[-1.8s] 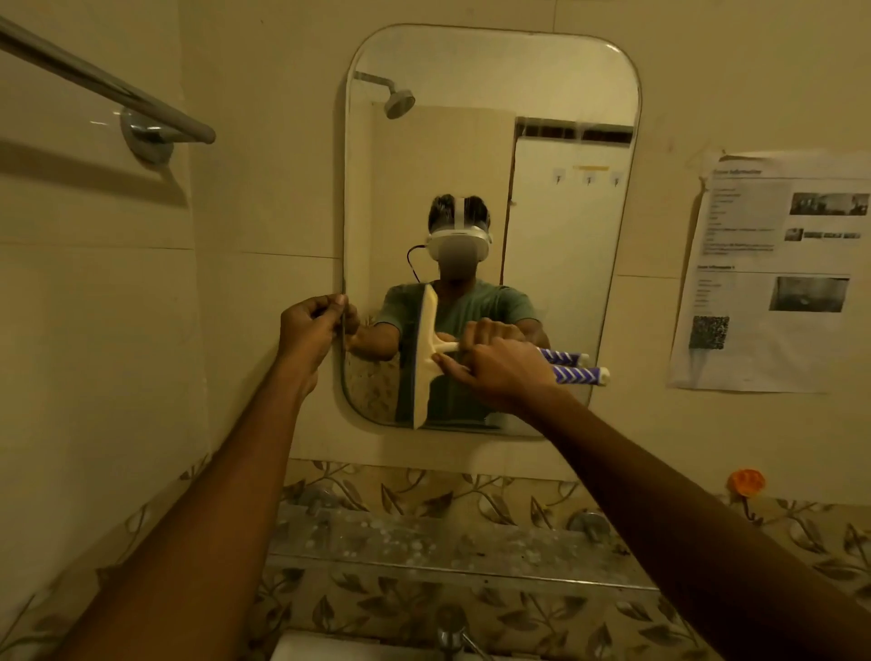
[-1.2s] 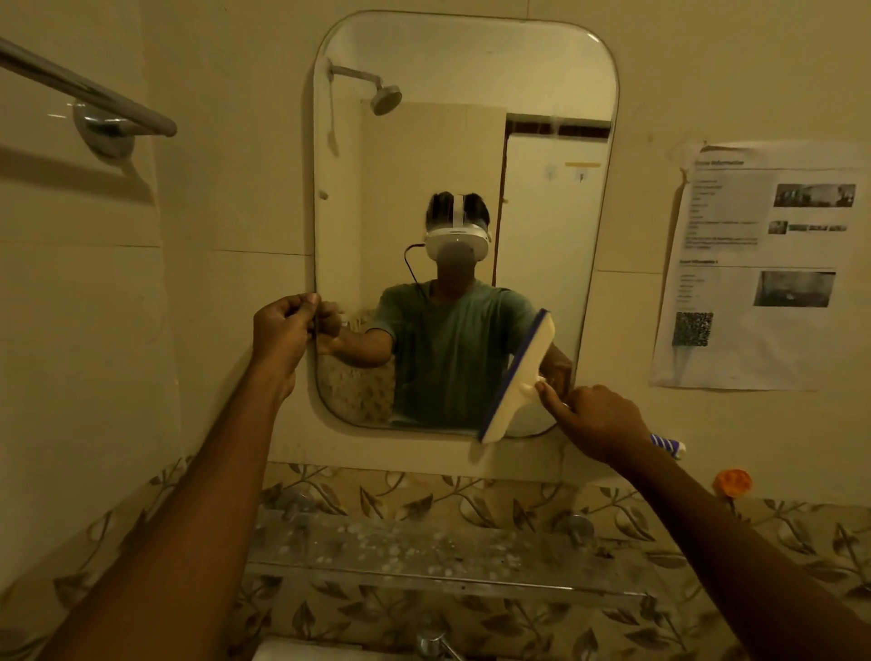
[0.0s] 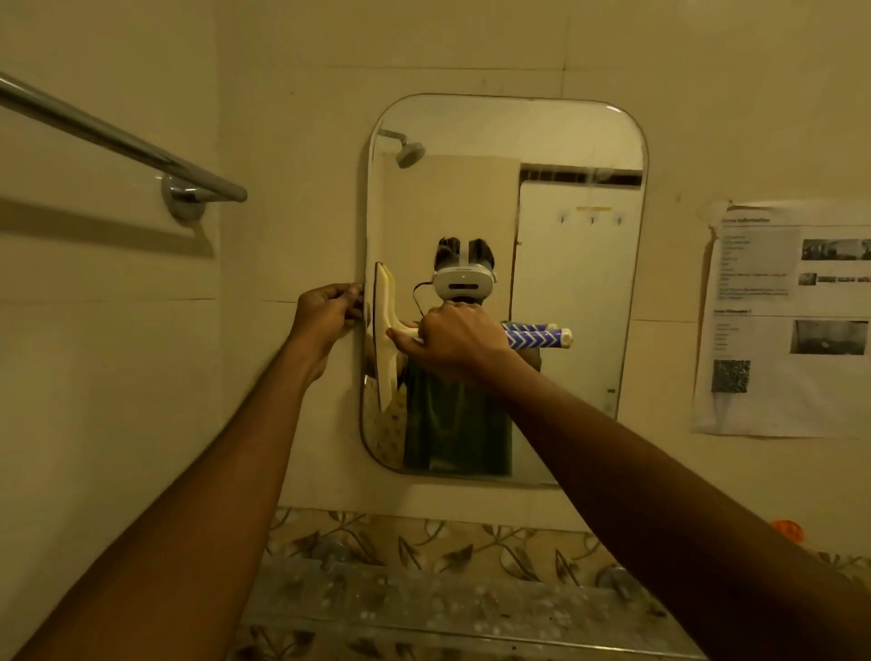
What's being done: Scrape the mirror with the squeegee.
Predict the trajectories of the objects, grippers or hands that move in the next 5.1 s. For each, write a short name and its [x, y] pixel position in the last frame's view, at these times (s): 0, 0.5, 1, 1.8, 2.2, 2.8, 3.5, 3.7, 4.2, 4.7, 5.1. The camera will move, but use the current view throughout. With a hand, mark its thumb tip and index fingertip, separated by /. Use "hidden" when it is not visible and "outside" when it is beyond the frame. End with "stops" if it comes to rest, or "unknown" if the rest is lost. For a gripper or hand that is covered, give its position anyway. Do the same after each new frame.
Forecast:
white squeegee with blue striped handle: [429, 337] [543, 353] [442, 381] [584, 386] [571, 383] [565, 361] [449, 272] [530, 277] [562, 283] [452, 214] [574, 245]
left hand: [354, 289]/[368, 289] [355, 288]/[370, 292] [358, 294]/[370, 297] [363, 301]/[369, 298] [365, 303]/[367, 299] [361, 290]/[365, 287] [353, 246]/[367, 246] [358, 246]/[369, 246] [354, 237]/[367, 229] [349, 220]/[372, 209] [352, 219]/[374, 209]
right hand: [390, 330]/[440, 352] [523, 339]/[541, 359] [410, 373]/[441, 370] [563, 376]/[583, 391] [545, 369]/[561, 380] [548, 342]/[552, 367] [417, 260]/[467, 285] [506, 257]/[538, 293] [540, 265]/[567, 303] [418, 193]/[465, 229] [554, 231]/[576, 270]

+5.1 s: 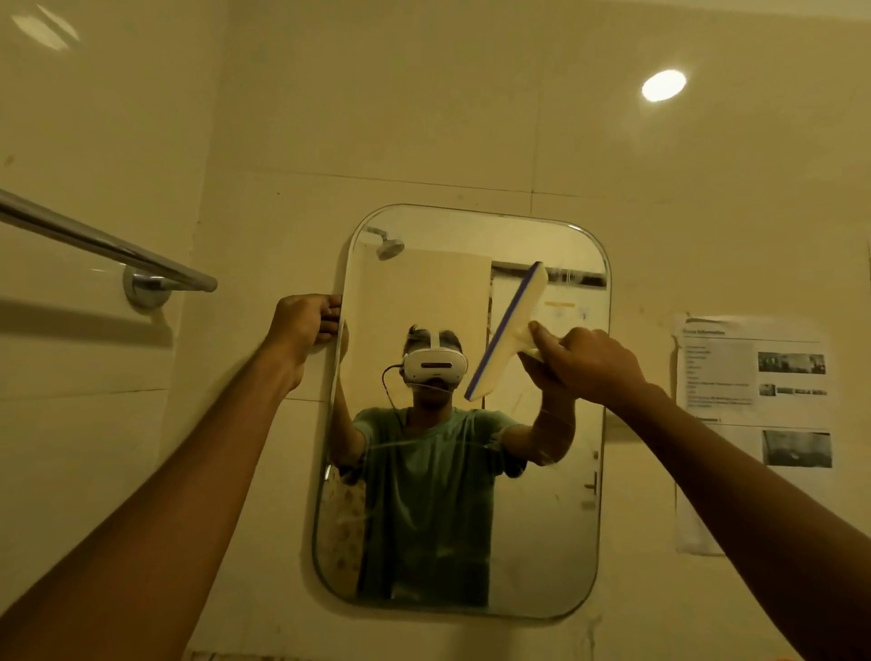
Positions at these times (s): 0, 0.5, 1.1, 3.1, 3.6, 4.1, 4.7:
white squeegee with blue striped handle: [547, 349] [431, 292] [591, 343] hidden [402, 470] [459, 512] [574, 572]
left hand: [325, 313]/[349, 304] [325, 295]/[350, 284] [333, 292]/[352, 285] [323, 291]/[346, 312] [329, 292]/[349, 314] [337, 325]/[348, 334] [325, 398]/[334, 406]
right hand: [527, 335]/[549, 373] [398, 269]/[441, 306] [589, 307]/[574, 361] unknown

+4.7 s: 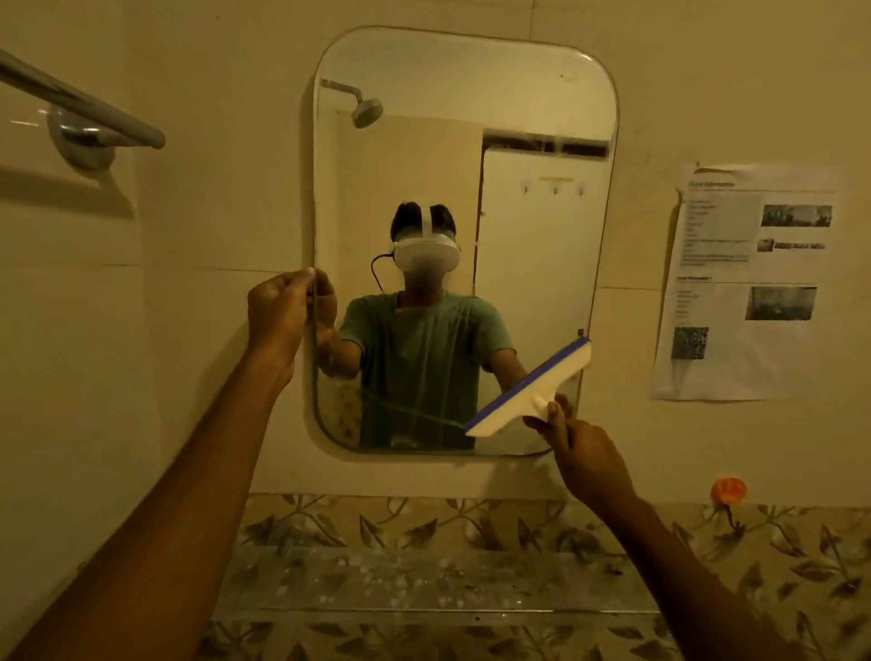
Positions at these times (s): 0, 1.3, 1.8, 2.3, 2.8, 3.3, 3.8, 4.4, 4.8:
white squeegee with blue striped handle: [555, 418] [452, 433] [519, 447] [562, 459] [596, 448] [587, 429] [591, 465] [616, 479] [624, 388]
left hand: [308, 267]/[318, 275] [299, 299]/[318, 304] [304, 331]/[323, 336] [351, 372]/[321, 361] [461, 389]/[426, 363] [480, 382]/[451, 364] [488, 417]/[465, 397] [478, 420]/[455, 397] [479, 380]/[461, 355]
right hand: [548, 408]/[535, 436] [422, 434]/[450, 425] [496, 449]/[511, 436] [538, 452]/[561, 465] [577, 433]/[596, 481] [577, 414]/[577, 461] [577, 451]/[579, 496] [611, 463]/[604, 511] [609, 354]/[593, 391]

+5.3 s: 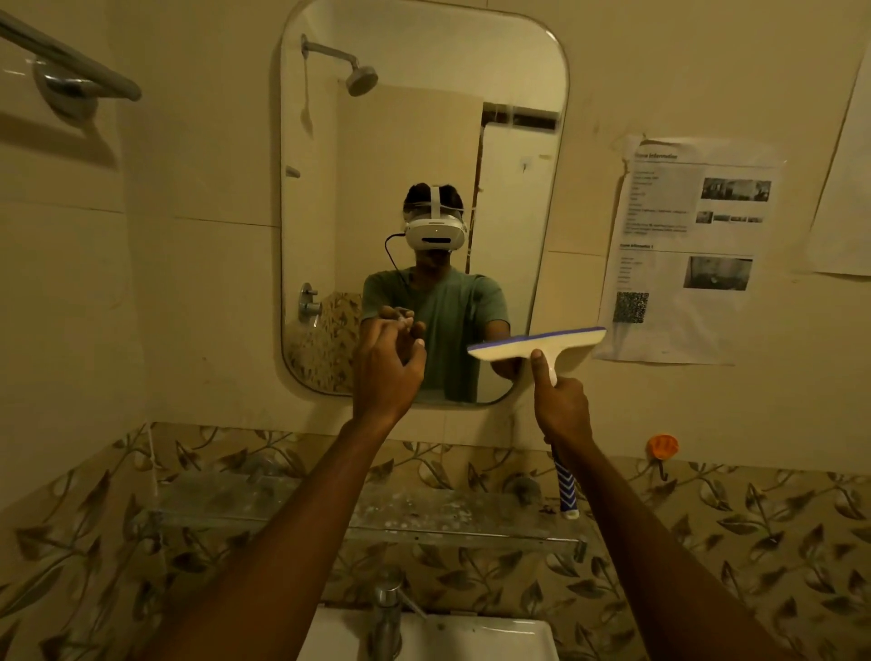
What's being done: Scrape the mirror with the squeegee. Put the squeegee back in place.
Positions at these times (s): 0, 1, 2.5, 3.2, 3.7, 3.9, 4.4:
white squeegee with blue striped handle: [550, 382] [416, 434] [495, 422] [540, 437] [569, 439] [586, 452] [680, 524]
left hand: [421, 339]/[410, 321] [340, 366]/[339, 351] [385, 374]/[384, 357] [412, 373]/[412, 357] [436, 382]/[437, 363] [454, 388]/[457, 369] [549, 491]/[549, 467]
right hand: [536, 352]/[530, 390] [378, 430]/[421, 450] [459, 412]/[500, 443] [514, 423]/[540, 461] [540, 423]/[561, 466] [554, 424]/[578, 472] [676, 504]/[675, 533]

